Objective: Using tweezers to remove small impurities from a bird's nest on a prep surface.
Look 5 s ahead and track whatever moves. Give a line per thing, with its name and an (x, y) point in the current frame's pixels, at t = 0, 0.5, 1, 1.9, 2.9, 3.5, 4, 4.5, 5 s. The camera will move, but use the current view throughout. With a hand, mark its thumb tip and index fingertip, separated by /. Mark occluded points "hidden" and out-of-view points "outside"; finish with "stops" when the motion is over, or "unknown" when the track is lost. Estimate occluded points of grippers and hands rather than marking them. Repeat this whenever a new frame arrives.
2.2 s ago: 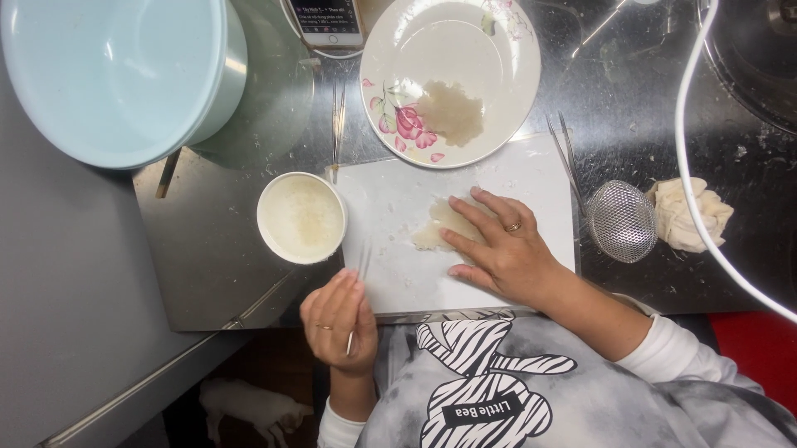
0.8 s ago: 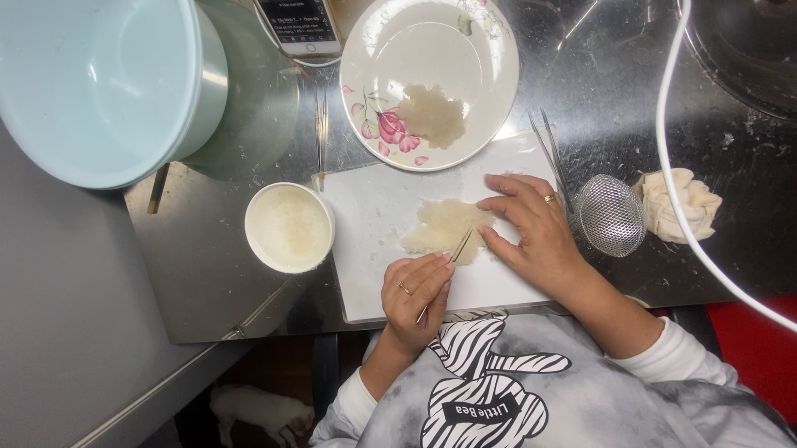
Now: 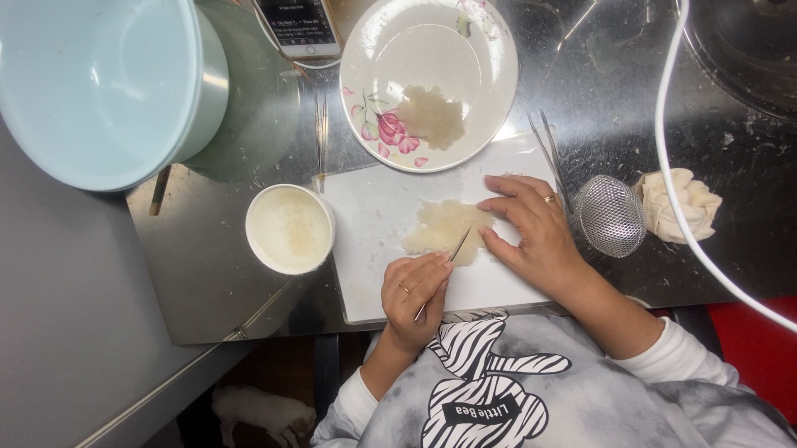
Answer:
metal tweezers: (443, 271) (443, 273) (443, 271) (305, 296) (417, 283) (418, 276) (366, 301) (349, 299) (350, 302)
pale wet bird's nest piece: (448, 229) (448, 229) (448, 229) (448, 229) (448, 229) (445, 226) (438, 227) (414, 236) (423, 239)
left hand: (446, 278)/(453, 266) (444, 277)/(451, 266) (446, 273)/(453, 261) (306, 297)/(305, 288) (422, 287)/(426, 274) (423, 278)/(427, 266) (365, 305)/(366, 292) (349, 304)/(347, 290) (351, 307)/(349, 294)
right hand: (482, 227)/(479, 207) (481, 231)/(478, 207) (482, 231)/(479, 207) (474, 275)/(476, 204) (459, 219)/(469, 193) (470, 205)/(470, 199) (452, 242)/(446, 202) (393, 254)/(402, 219) (409, 226)/(419, 224)

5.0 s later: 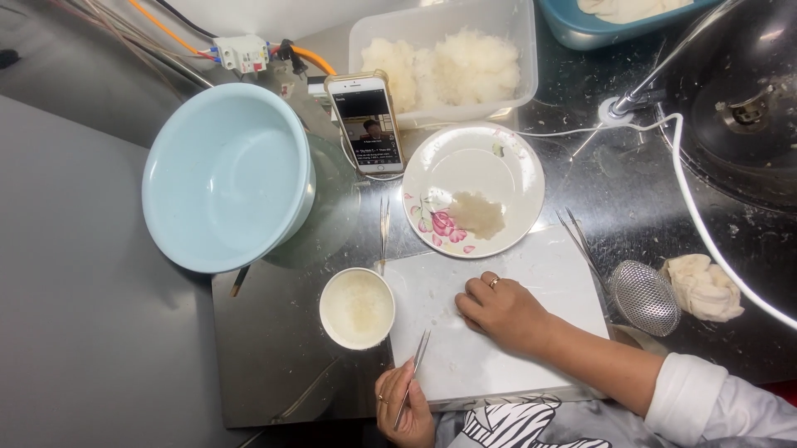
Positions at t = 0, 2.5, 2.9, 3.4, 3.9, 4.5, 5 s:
metal tweezers: (412, 378) (424, 367) (428, 360) (426, 363) (418, 379) stops
pale wet bird's nest piece: (476, 214) (476, 214) hidden hidden hidden (465, 316) (475, 326)
right hand: (462, 307)/(471, 305) (426, 134)/(420, 116) (476, 252)/(453, 194) (448, 220)/(455, 210) (449, 220)/(460, 211) (458, 322)/(457, 304) (475, 334)/(466, 316)

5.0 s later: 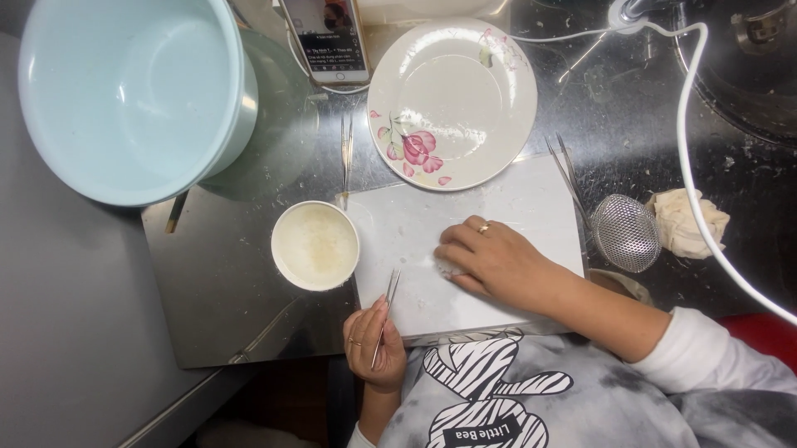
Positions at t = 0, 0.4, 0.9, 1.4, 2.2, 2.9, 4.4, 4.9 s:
metal tweezers: (385, 317) (386, 316) (399, 318) (432, 298) (422, 297) (427, 300) (413, 311) (430, 307)
pale wet bird's nest piece: (447, 265) (464, 250) (454, 253) (460, 249) (456, 251) stops
left hand: (386, 322)/(385, 312) (389, 322)/(388, 310) (399, 324)/(401, 312) (437, 307)/(440, 292) (427, 301)/(428, 285) (432, 303)/(435, 288) (417, 314)/(417, 296) (434, 311)/(436, 294)
right hand: (446, 274)/(438, 255) (489, 274)/(496, 228) (457, 254)/(455, 238) (474, 249)/(467, 227) (460, 246)/(456, 226) (471, 247)/(466, 235) (474, 251)/(462, 237) (462, 269)/(453, 246)

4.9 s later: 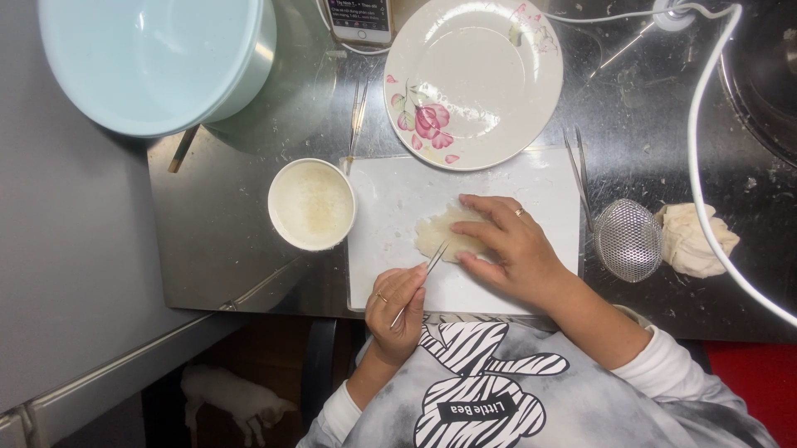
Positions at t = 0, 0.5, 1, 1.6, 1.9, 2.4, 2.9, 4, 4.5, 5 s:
metal tweezers: (420, 284) (416, 284) (422, 280) (421, 279) (424, 279) (421, 279) (335, 286) (456, 287) (453, 286) (450, 292)
left hand: (423, 288)/(427, 272) (419, 288)/(422, 275) (424, 285)/(428, 269) (423, 285)/(426, 273) (427, 285)/(430, 271) (424, 285)/(428, 271) (340, 293)/(335, 281) (457, 296)/(464, 284) (450, 294)/(458, 281) (454, 300)/(459, 287)
right hand: (457, 251)/(452, 227) (469, 234)/(466, 229) (453, 251)/(454, 237) (474, 231)/(473, 224) (477, 230)/(476, 223) (477, 230)/(475, 224) (506, 216)/(503, 215) (495, 249)/(493, 223) stops

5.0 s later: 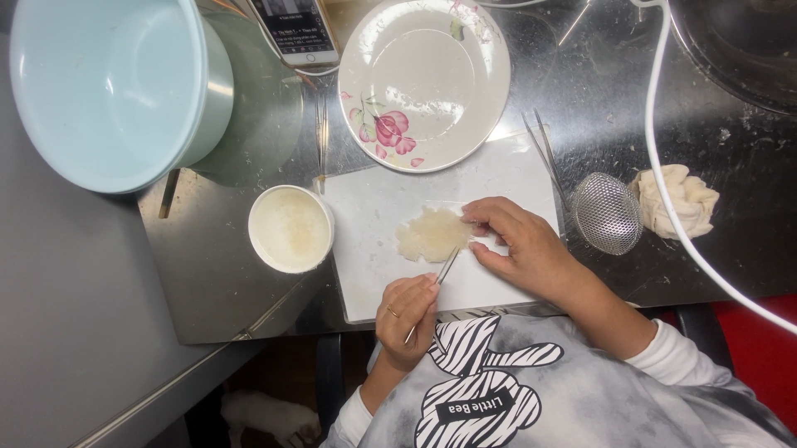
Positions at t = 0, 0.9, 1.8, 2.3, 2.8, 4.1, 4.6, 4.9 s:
metal tweezers: (431, 294) (429, 289) (297, 305) (279, 285) (395, 321) (403, 311) (415, 301) (418, 299)
left hand: (436, 301)/(439, 287) (430, 293)/(437, 281) (301, 303)/(295, 292) (285, 320)/(282, 302) (305, 308)/(321, 331) (343, 287)/(352, 307) (343, 282)/(350, 296) unknown
right hand: (472, 245)/(465, 221) (469, 248)/(462, 231) (467, 241)/(464, 222) (469, 240)/(466, 220) (467, 237)/(467, 217) (464, 222)/(464, 208) stops

